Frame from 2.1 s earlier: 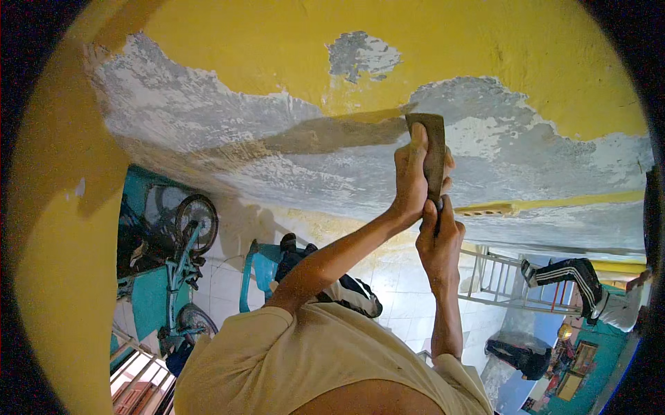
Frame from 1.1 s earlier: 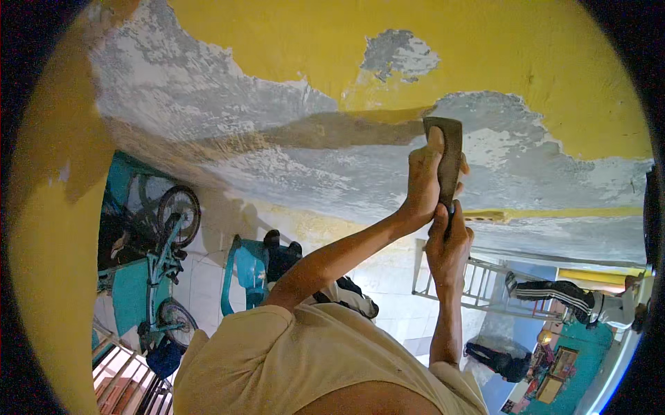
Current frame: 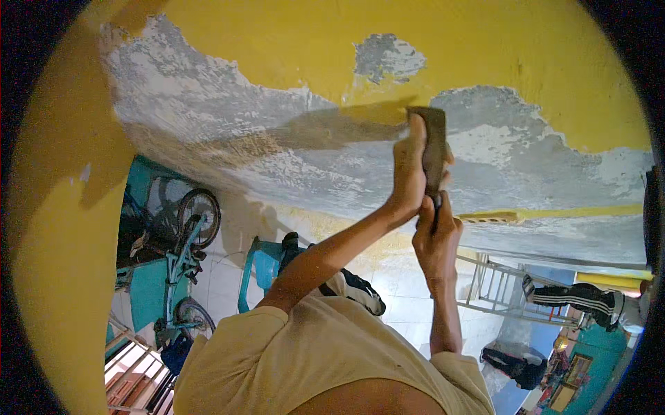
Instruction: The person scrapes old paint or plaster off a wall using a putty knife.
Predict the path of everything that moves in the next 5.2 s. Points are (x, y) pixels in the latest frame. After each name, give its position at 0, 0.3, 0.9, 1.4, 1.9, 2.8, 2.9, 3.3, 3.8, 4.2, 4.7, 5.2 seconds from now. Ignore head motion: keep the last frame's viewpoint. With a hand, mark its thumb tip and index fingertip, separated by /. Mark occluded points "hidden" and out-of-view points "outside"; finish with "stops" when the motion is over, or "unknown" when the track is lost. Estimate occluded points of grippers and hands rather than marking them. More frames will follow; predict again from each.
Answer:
metal putty knife with black handle: (433, 162) (427, 154) (436, 166) (421, 167) (414, 162) (437, 160) (434, 163) (431, 176) (438, 178) (439, 161) (441, 167) (448, 172)
left hand: (405, 118)/(441, 155) (405, 105)/(436, 141) (420, 113)/(446, 153) (403, 117)/(430, 147) (383, 112)/(416, 134) (416, 110)/(443, 144) (418, 108)/(444, 146) (412, 126)/(432, 161) (427, 127)/(439, 160) (415, 109)/(438, 141) (418, 115)/(438, 150) (424, 119)/(443, 154)
right hand: (422, 203)/(428, 198) (421, 193)/(417, 199) (422, 204)/(418, 209) (410, 205)/(407, 211) (400, 205)/(405, 202) (420, 199)/(416, 202) (418, 200)/(415, 205) (414, 213)/(415, 215) (422, 215)/(419, 220) (422, 201)/(421, 204) (422, 204)/(425, 204) (430, 208)/(433, 208)

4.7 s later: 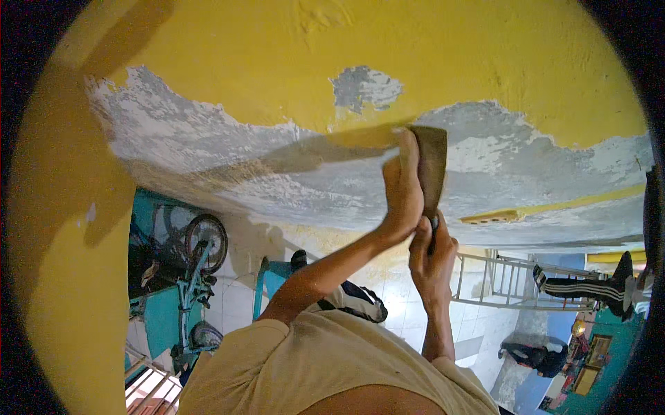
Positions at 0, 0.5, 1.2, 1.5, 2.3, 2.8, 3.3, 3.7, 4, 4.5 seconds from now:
metal putty knife with black handle: (432, 181) (439, 185) (420, 168) (416, 164) (419, 174) (418, 174) (429, 185) (420, 178) (414, 177) (408, 173)
left hand: (403, 133)/(428, 163) (410, 136)/(433, 167) (388, 124)/(415, 148) (377, 113)/(410, 141) (382, 128)/(414, 161) (388, 131)/(415, 159) (404, 144)/(418, 170) (387, 138)/(411, 166) (380, 134)/(400, 173) (372, 130)/(403, 156)
right hand: (417, 219)/(421, 218) (426, 221)/(429, 221) (412, 214)/(414, 213) (410, 216)/(411, 215) (409, 220)/(410, 222) (411, 215)/(413, 220) (423, 219)/(417, 226) (410, 219)/(411, 220) (413, 218)/(409, 224) (401, 220)/(404, 217)

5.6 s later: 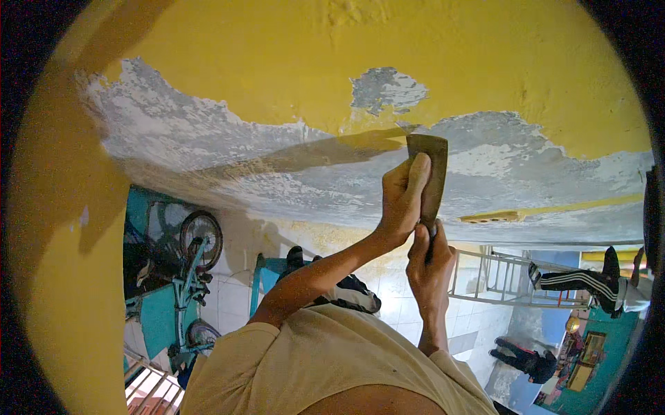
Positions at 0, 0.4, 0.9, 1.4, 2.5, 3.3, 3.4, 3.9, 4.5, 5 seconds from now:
metal putty knife with black handle: (433, 188) (429, 189) (410, 165) (425, 179) (415, 170) (405, 173) (413, 175) (378, 140) (455, 242) (469, 248)
left hand: (420, 157)/(426, 178) (439, 166)/(425, 172) (389, 128)/(402, 150) (411, 141)/(420, 165) (385, 132)/(409, 155) (383, 134)/(404, 140) (392, 138)/(407, 156) (336, 88)/(365, 116) (398, 169)/(411, 147) (268, 259)/(270, 245)
right hand: (417, 230)/(420, 229) (421, 227)/(428, 227) (406, 208)/(407, 210) (415, 222)/(417, 221) (410, 222)/(418, 220) (396, 219)/(407, 219) (405, 221)/(415, 222) (373, 201)/(386, 195) (437, 270)/(428, 275) (447, 273)/(450, 268)

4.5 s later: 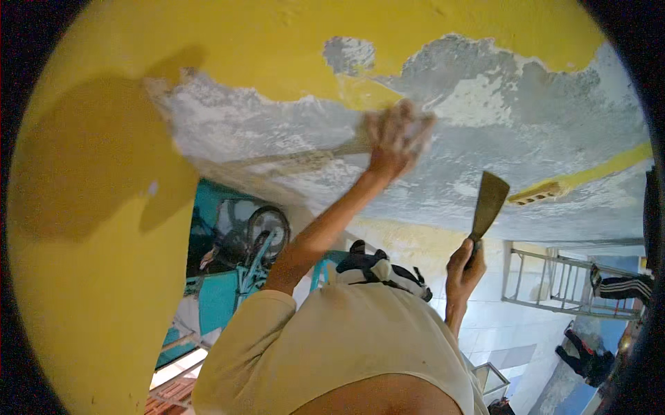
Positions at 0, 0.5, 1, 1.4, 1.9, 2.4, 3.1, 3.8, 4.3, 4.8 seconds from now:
metal putty knife with black handle: (485, 213) (504, 223) (419, 155) (416, 138) (412, 140) (408, 131) (421, 111) (412, 117) (420, 114) (410, 131)
left hand: (422, 143)/(426, 119) (317, 239)/(320, 227) (412, 139)/(431, 153) (414, 103)/(431, 122) (415, 95)/(432, 117) (408, 85)/(427, 112) (436, 63)/(448, 92) (433, 66)/(443, 100) (446, 64)/(454, 95) (424, 88)/(432, 103)
right hand: (467, 242)/(459, 250) (481, 249)/(486, 246) (407, 187)/(398, 188) (402, 173)/(387, 179) (404, 169)/(387, 184) (395, 165)/(373, 182) (396, 148)/(363, 158) (385, 151)/(354, 163) (393, 148)/(358, 160) (395, 164)/(366, 181)

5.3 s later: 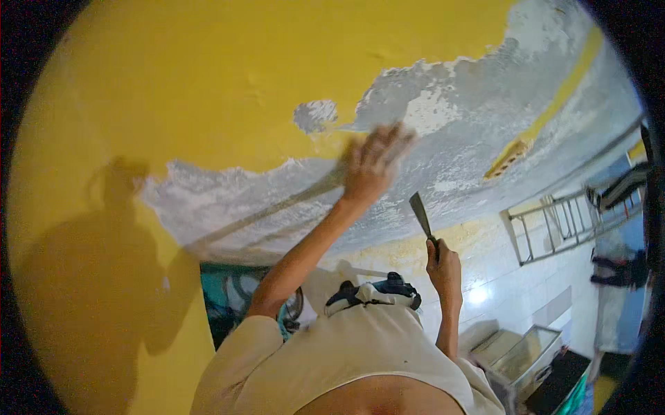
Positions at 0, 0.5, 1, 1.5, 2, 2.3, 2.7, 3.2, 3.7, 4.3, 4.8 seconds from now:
metal putty knife with black handle: (424, 223) (383, 176) (383, 156) (384, 166) (382, 168) (385, 166) (382, 155) (373, 154) (368, 161) (372, 149) (375, 159)
left hand: (393, 164)/(407, 142) (367, 164)/(388, 170) (367, 133)/(386, 146) (366, 135)/(388, 152) (367, 127)/(393, 144) (367, 128)/(391, 142) (369, 114)/(393, 130) (369, 116)/(384, 133) (368, 116)/(385, 142) (373, 109)/(387, 127) (375, 109)/(388, 130)
right hand: (430, 244)/(436, 253) (394, 209)/(389, 219) (380, 197)/(373, 193) (378, 200)/(371, 203) (377, 197)/(369, 199) (379, 197)/(369, 202) (378, 189)/(368, 199) (364, 190)/(351, 206) (354, 191)/(337, 204) (361, 184)/(343, 201) (366, 180)/(347, 196)

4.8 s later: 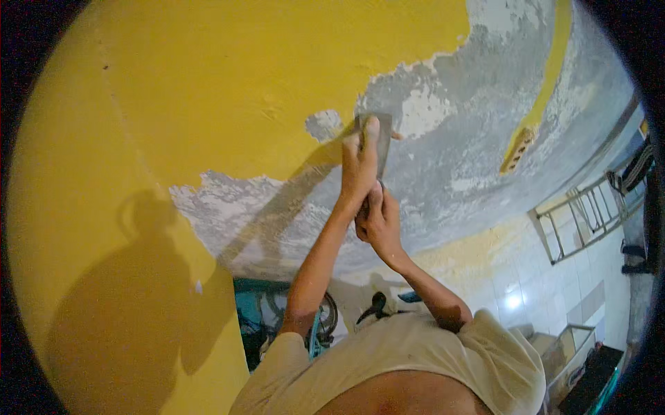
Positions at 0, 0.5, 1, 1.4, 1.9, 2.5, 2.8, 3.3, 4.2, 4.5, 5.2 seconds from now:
metal putty knife with black handle: (382, 156) (388, 139) (421, 170) (454, 235) (419, 198) (385, 126) (390, 129) (394, 160) (386, 161) (387, 160) (383, 149)
left hand: (375, 111)/(391, 129) (378, 101)/(394, 124) (369, 92)/(369, 78) (416, 233)/(413, 216) (365, 233)/(371, 227) (365, 107)/(381, 109) (364, 103)/(385, 108) (373, 130)/(395, 139) (366, 128)/(388, 138) (365, 123)/(388, 135) (363, 116)/(385, 129)
right hand: (376, 174)/(361, 192) (379, 174)/(366, 191) (430, 190)/(425, 215) (462, 253)/(466, 259) (436, 218)/(437, 219) (396, 174)/(395, 182) (397, 174)/(395, 182) (393, 199)/(387, 200) (388, 200)/(381, 201) (387, 196)/(381, 199) (382, 191)/(376, 201)

